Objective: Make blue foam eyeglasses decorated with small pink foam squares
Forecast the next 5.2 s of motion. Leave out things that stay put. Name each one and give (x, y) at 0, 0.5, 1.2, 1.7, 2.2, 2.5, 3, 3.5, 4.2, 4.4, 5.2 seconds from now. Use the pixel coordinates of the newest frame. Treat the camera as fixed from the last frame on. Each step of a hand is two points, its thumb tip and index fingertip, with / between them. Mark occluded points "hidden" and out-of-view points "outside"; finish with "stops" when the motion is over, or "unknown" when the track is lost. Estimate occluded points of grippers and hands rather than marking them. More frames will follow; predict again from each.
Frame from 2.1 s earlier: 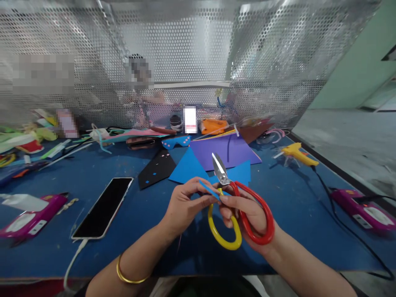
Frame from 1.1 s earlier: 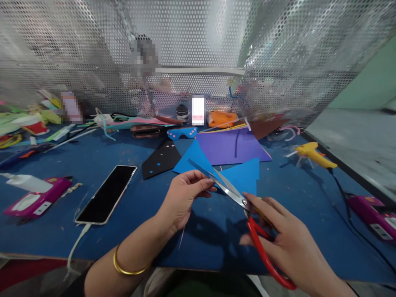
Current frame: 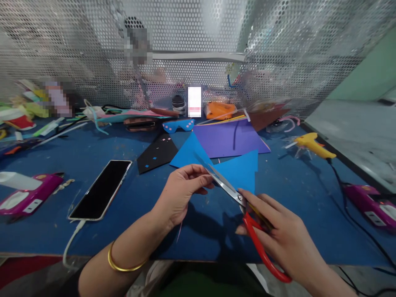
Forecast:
scissors with red and yellow handles: (246, 208) (247, 209) (249, 210) (252, 210) (281, 201) (294, 202) (289, 201) (286, 195) (292, 203) stops
narrow blue strip: (200, 161) (200, 161) (202, 162) (202, 162) (205, 169) (203, 161) (162, 155) (159, 158) stops
large cut blue sheet: (226, 169) (226, 169) (226, 169) (226, 169) (226, 169) (226, 169) (226, 169) (238, 173) hidden hidden (258, 168)
left hand: (216, 175)/(209, 176) (217, 175)/(208, 176) (217, 175)/(208, 177) (216, 172)/(211, 178) (219, 177)/(210, 183) (201, 170)/(200, 168) (167, 156)/(162, 150) (211, 170)/(214, 163) (231, 233)/(351, 251) (204, 182)/(222, 167) (213, 170)/(208, 171)
right hand: (244, 219)/(237, 191) (244, 222)/(238, 192) (246, 220)/(240, 195) (240, 225)/(241, 193) (270, 205)/(280, 186) (293, 204)/(300, 195) (288, 203)/(295, 207) (287, 199)/(293, 201) (246, 219)/(241, 183) (246, 200)/(245, 197) (289, 177)/(282, 182)

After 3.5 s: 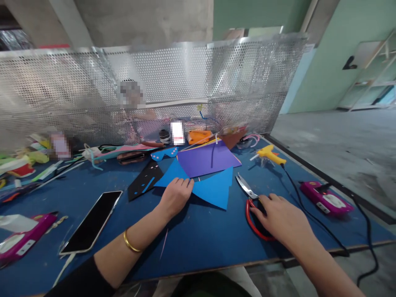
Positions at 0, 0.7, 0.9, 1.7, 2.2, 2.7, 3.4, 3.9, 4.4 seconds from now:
scissors with red and yellow handles: (254, 200) (258, 208) stops
large cut blue sheet: (203, 186) (198, 221) (192, 203) (202, 182) (233, 116) (230, 126) (241, 125) stops
left hand: (192, 189)/(194, 182) (176, 220)/(212, 208) (166, 193)/(179, 182) (183, 187)/(183, 189) (185, 196)/(188, 192) (188, 201)/(192, 196) stops
right hand: (254, 204)/(261, 206) (205, 220)/(196, 192) (203, 204)/(204, 202) (236, 183)/(237, 189) (255, 111)/(256, 109) (235, 123)/(236, 117) (209, 179)/(205, 172) unknown

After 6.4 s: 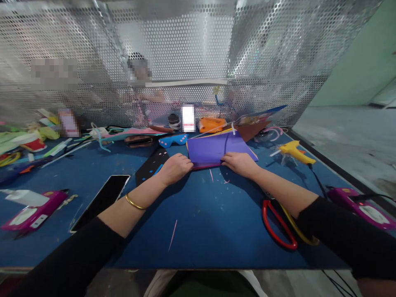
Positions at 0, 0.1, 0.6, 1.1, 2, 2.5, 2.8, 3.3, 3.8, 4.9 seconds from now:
dark purple sheet: (218, 149) (218, 149) (217, 148) (219, 144) (215, 144) (218, 147) (223, 147) (226, 146) (228, 122) (236, 136)
light lilac sheet: hidden hidden hidden (207, 157) (208, 157) (209, 157) (211, 163) (221, 160) (222, 156) (217, 160)
left hand: (192, 172)/(194, 165) (192, 172)/(194, 165) (193, 163)/(193, 156) (198, 165)/(197, 158) (198, 152)/(197, 146) (198, 151)/(196, 147) (199, 150)/(196, 146) (200, 140)/(196, 139) (201, 107)/(198, 113) (210, 121)/(206, 127)

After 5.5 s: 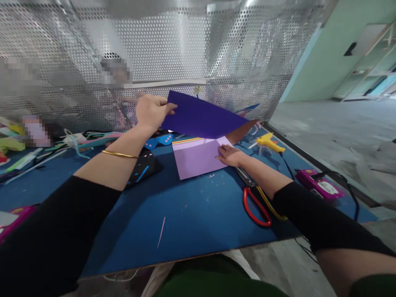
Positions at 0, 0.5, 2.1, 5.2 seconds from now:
dark purple sheet: (201, 117) (167, 94) hidden (187, 146)
light lilac sheet: (204, 156) (204, 155) (222, 127) (270, 148)
left hand: (177, 104)/(176, 110) (123, 85)/(123, 95) unknown

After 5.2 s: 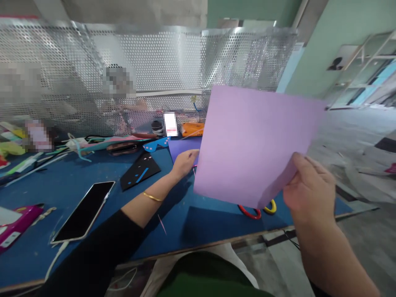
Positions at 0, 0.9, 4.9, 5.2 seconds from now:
dark purple sheet: (184, 148) (200, 151) stops
light lilac sheet: (254, 147) (230, 243) (202, 207) (204, 206)
left hand: (205, 157)/(202, 152) (175, 203)/(181, 198) (173, 202)/(175, 191) (179, 205)/(189, 196)

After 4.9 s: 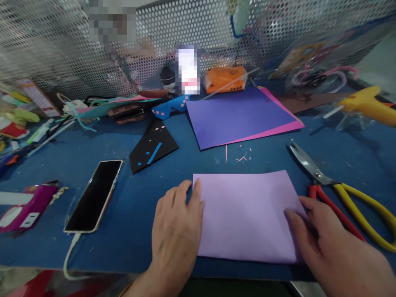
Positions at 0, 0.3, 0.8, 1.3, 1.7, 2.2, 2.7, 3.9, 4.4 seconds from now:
light lilac sheet: (244, 216) (247, 216) (249, 212) (247, 208) (250, 209) (251, 209) (255, 212) (248, 216) (252, 220)
left hand: (196, 200)/(198, 182) (206, 208)/(221, 193) (238, 217)/(231, 186) (251, 230)/(244, 190) (252, 232)/(245, 191) (257, 245)/(244, 193) (241, 222)/(246, 194) (230, 287)/(231, 255) (205, 296)/(205, 260)
right hand: (287, 215)/(292, 206) (293, 211)/(293, 202) (296, 210)/(296, 192) (291, 214)/(285, 191) (279, 243)/(268, 210) (278, 282)/(267, 244) (258, 285)/(247, 247) (259, 285)/(249, 249) (260, 289)/(250, 249)

